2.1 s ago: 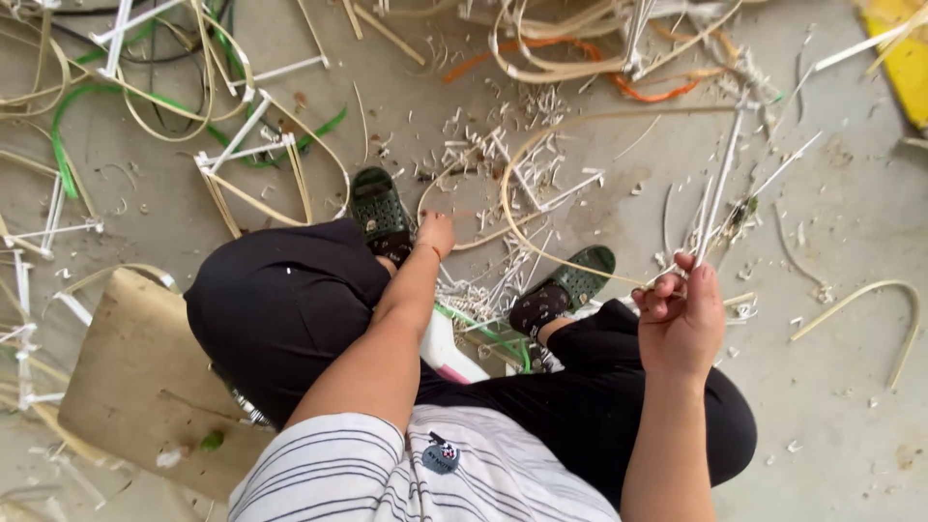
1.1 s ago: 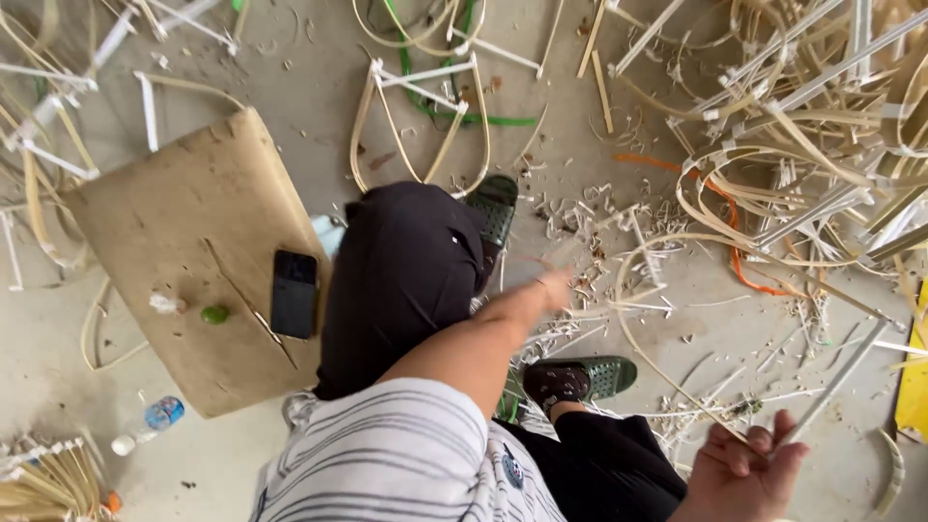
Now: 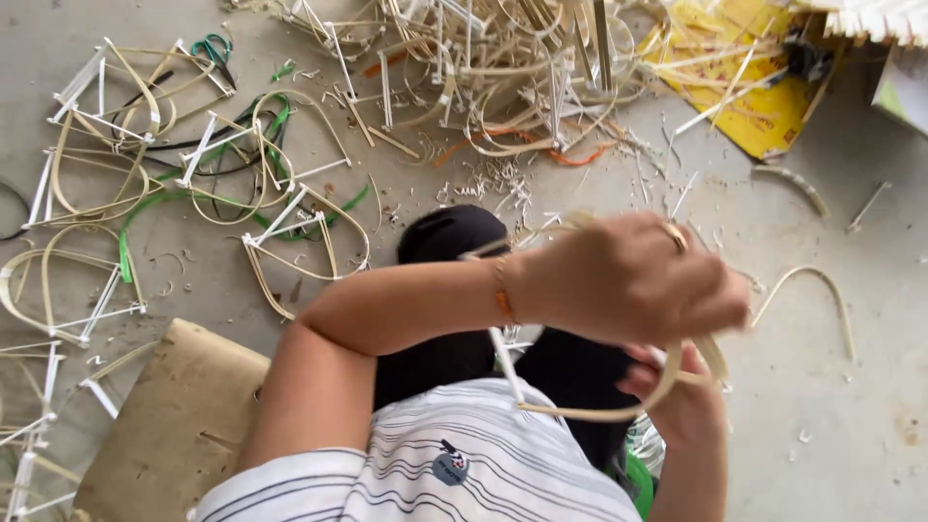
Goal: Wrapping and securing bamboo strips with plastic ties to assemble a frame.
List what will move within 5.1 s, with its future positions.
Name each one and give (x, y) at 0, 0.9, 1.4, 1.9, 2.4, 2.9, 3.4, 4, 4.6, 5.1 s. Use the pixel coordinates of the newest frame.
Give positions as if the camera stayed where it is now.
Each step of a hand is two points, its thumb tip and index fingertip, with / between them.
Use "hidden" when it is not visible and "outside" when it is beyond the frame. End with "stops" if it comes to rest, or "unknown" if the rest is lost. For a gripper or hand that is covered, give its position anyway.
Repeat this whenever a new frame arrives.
bamboo arch with white crossbar: (609, 341) (567, 275) (594, 246) (586, 244) (595, 244) (596, 241) (606, 233) stops
bamboo arch with white crossbar: (638, 290) (572, 268) (601, 236) (589, 239) (598, 240) (601, 237) (610, 228) (600, 228) stops
left hand: (733, 296)/(737, 274) (515, 283)/(512, 238) (529, 232)/(536, 200) (521, 246)/(529, 211) (529, 234)/(541, 199) (529, 242)/(543, 200) (534, 242)/(551, 193) (528, 230)/(545, 193) stops
right hand: (708, 351)/(676, 329) (608, 320)/(627, 291) (607, 315)/(644, 282) (611, 311)/(646, 282) (616, 304)/(653, 273) (619, 308)/(654, 277) (637, 295)/(668, 267) (624, 299)/(652, 269) (626, 298)/(654, 268) (629, 295)/(657, 265)

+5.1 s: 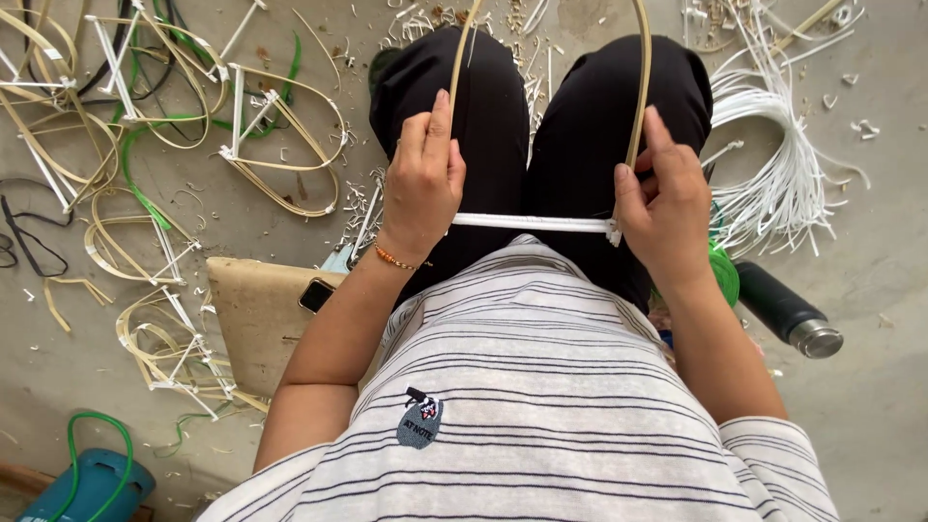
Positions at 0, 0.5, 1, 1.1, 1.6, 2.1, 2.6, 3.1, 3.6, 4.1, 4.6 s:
bamboo arch with white crossbar: (548, 104) (550, 103) (539, 95) (538, 95) (539, 105) (540, 117) (537, 123) (601, 95) (586, 133) (584, 130) (590, 117)
bamboo arch with white crossbar: (548, 101) (549, 98) (539, 90) (539, 90) (539, 99) (540, 111) (537, 115) (602, 83) (592, 125) (589, 120) (595, 107)
left hand: (454, 144)/(442, 91) (449, 137)/(438, 86) (446, 136)/(436, 89) (446, 139)/(435, 92) (448, 153)/(435, 109) (448, 164)/(436, 127) (443, 169)/(446, 139) (481, 129)/(493, 88) (496, 137)/(502, 111) (496, 131)/(500, 107) (496, 127)/(498, 99)
right hand: (624, 168)/(651, 107) (618, 164)/(650, 108) (619, 164)/(651, 111) (618, 169)/(644, 119) (619, 183)/(627, 150) (616, 193)/(624, 165) (620, 214)/(630, 179) (656, 182)/(682, 157) (643, 197)/(665, 177) (636, 187)/(663, 147) (639, 175)/(671, 140)

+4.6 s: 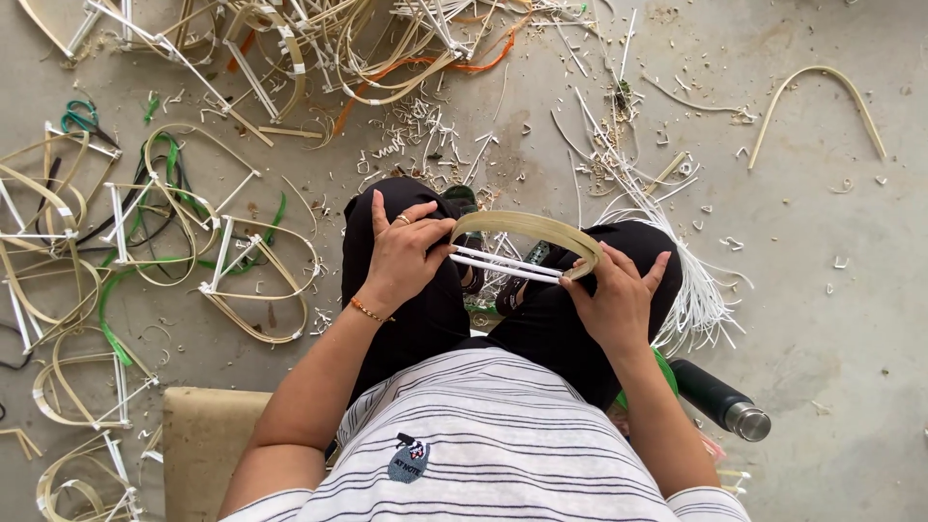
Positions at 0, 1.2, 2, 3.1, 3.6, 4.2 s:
bamboo arch with white crossbar: (522, 241) (521, 241) (537, 247) (562, 262) (606, 265) (606, 265)
bamboo arch with white crossbar: (525, 233) (524, 234) (539, 240) (565, 255) (608, 258) (608, 258)
left hand: (453, 247)/(454, 228) (453, 249)/(452, 229) (507, 233)/(506, 244) (506, 249)/(507, 231) (502, 226)/(491, 205) (373, 235)/(375, 221)
right hand: (563, 281)/(581, 255) (565, 279)/(586, 254) (566, 263)/(566, 256) (674, 314)/(674, 312) (634, 250)/(636, 249) (645, 212)/(652, 211)

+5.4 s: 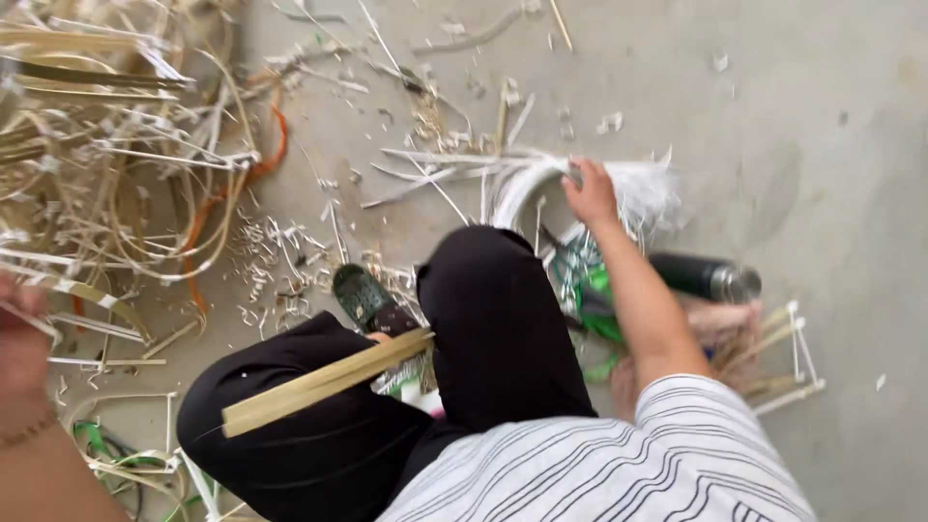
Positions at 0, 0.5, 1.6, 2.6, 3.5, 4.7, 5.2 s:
bamboo arch with white crossbar: (328, 386) (328, 386) (328, 386) (328, 386) (328, 386) (289, 345) (288, 331)
bamboo arch with white crossbar: (325, 378) (325, 378) (325, 378) (325, 378) (325, 378) (283, 340) (283, 326)
single white plastic strip: (29, 319) (157, 202) (118, 192) (104, 275) (222, 230) outside (357, 282)
green-handled scissors: (571, 261) (571, 261) (558, 189) (210, 369) hidden hidden hidden
bundle of white plastic strips: (587, 177) (525, 181) stops
left hand: (11, 303)/(27, 305) (147, 230)/(171, 239) (160, 211)/(169, 201) (135, 279)/(162, 257) (39, 360)/(57, 359) (269, 334)/(290, 326) (267, 320)/(288, 312)
right hand: (563, 189)/(569, 171) (547, 237)/(551, 227) (542, 192)/(567, 164) (338, 266)/(321, 243) (350, 142)/(361, 145) (566, 36)/(549, 61) (342, 293)/(331, 273)

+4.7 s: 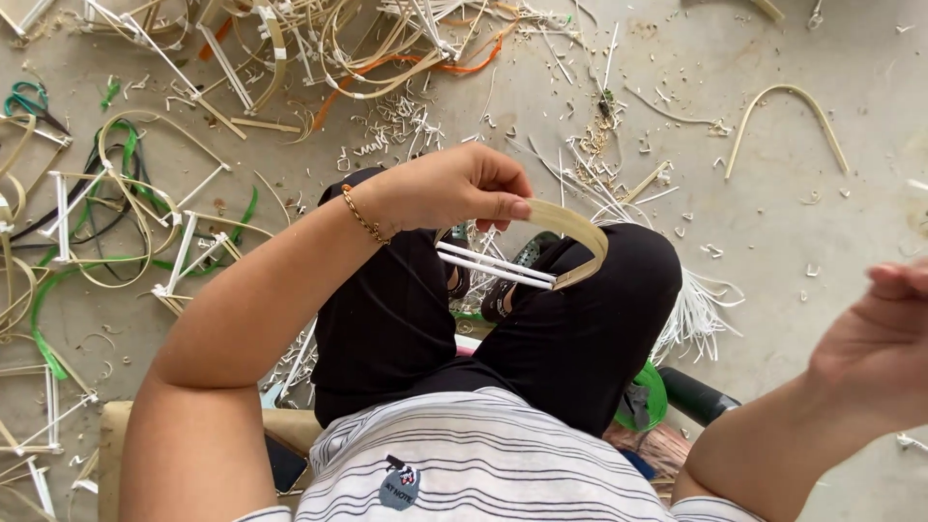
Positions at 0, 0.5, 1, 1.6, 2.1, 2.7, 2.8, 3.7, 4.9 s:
bamboo arch with white crossbar: (529, 236) (542, 228) (567, 217) (558, 228) (558, 241) (551, 259) (545, 251) (556, 257) (539, 246)
bamboo arch with white crossbar: (532, 229) (545, 221) (569, 211) (561, 221) (561, 235) (555, 254) (549, 245) (560, 252) (542, 241)
single white plastic strip: (916, 188) (709, 283) (641, 330) (601, 331) (621, 323) (557, 214) (527, 174) (619, 261) (527, 305)
left hand: (529, 213)/(526, 219) (538, 202)/(536, 209) (558, 206)/(546, 196) (553, 235)/(560, 208) (541, 245)/(562, 223) (538, 266)/(554, 241) (534, 255)/(546, 229) (544, 266)/(554, 245) (529, 256)/(539, 232)
right hand: outside/(924, 301) (669, 270)/(693, 255) (599, 283)/(628, 284) (553, 246)/(564, 266) (560, 282)/(581, 279) (555, 238)/(557, 250) (575, 229)/(580, 237) (576, 197)/(578, 215) (526, 306)/(536, 294)

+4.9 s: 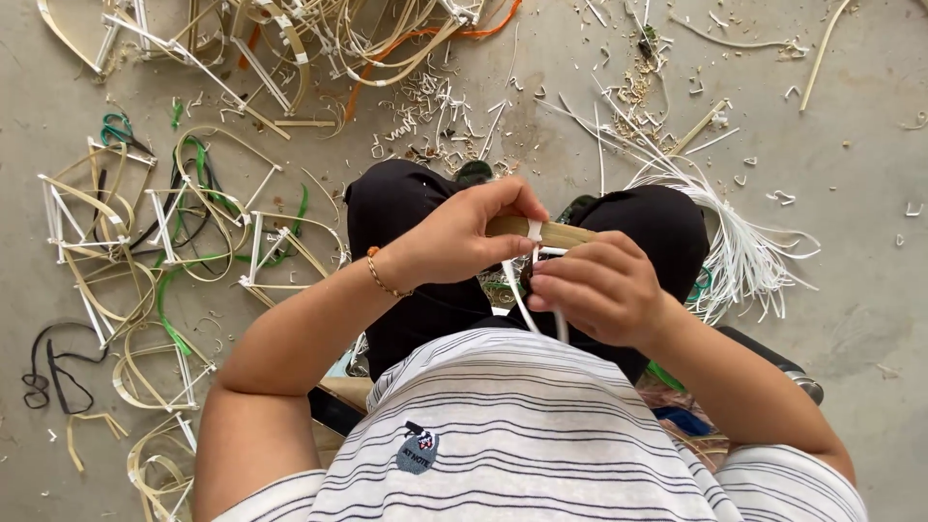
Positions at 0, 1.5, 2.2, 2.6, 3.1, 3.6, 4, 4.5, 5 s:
bamboo arch with white crossbar: (539, 235) (557, 244) (542, 237) (553, 241) (540, 231) (527, 241) (537, 246) stops
bamboo arch with white crossbar: (542, 229) (560, 239) (545, 232) (556, 235) (543, 225) (527, 235) (540, 240) stops
single white plastic strip: (529, 297) (656, 117) (536, 269) (617, 178) (527, 183) (572, 271) (491, 188) (537, 245) (530, 259)
left hand: (531, 247)/(537, 221) (539, 261)/(555, 231) (531, 250)/(540, 224) (541, 262)/(548, 220) (530, 245)/(539, 217) (526, 259)/(534, 231) (514, 257)/(523, 226) (520, 252)/(547, 220) (524, 243)/(532, 228)
right hand: (530, 298)/(535, 287) (552, 189)/(555, 208) (533, 283)/(537, 280) (556, 197)/(562, 207) (595, 199)/(602, 199) (545, 239)/(551, 227) (491, 189)/(497, 197) (508, 263)/(500, 270) (511, 276)/(505, 276)

